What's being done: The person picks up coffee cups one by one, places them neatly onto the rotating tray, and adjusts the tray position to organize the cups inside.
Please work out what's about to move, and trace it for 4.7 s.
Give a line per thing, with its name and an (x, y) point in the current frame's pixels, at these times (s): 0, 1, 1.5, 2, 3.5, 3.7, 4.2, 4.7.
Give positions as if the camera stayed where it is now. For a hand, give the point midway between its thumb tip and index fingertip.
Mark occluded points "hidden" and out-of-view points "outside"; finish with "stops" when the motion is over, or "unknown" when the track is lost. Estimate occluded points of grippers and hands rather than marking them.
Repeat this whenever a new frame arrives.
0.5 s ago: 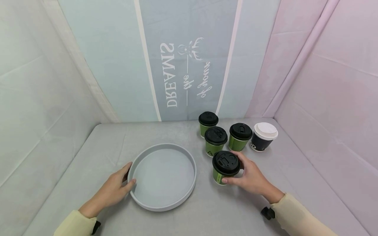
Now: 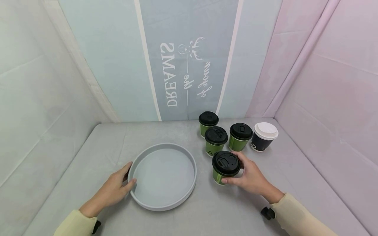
green paper coffee cup with black lid: (225, 168) (223, 166) (222, 165) (220, 165) (211, 165) (210, 165) (208, 167) (205, 164)
right hand: (228, 168) (226, 167) (224, 166) (223, 165) (213, 166) (212, 166) (210, 169) (207, 165)

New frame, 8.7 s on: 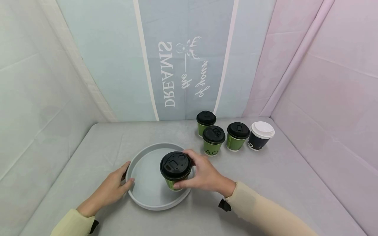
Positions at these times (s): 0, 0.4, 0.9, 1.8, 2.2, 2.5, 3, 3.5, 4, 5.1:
green paper coffee cup with black lid: (176, 170) (174, 173) (171, 176) (165, 180) (165, 182) stops
right hand: (177, 172) (175, 175) (172, 177) (167, 184) (167, 185) (165, 188) (164, 189) (163, 191) (165, 186) (178, 177)

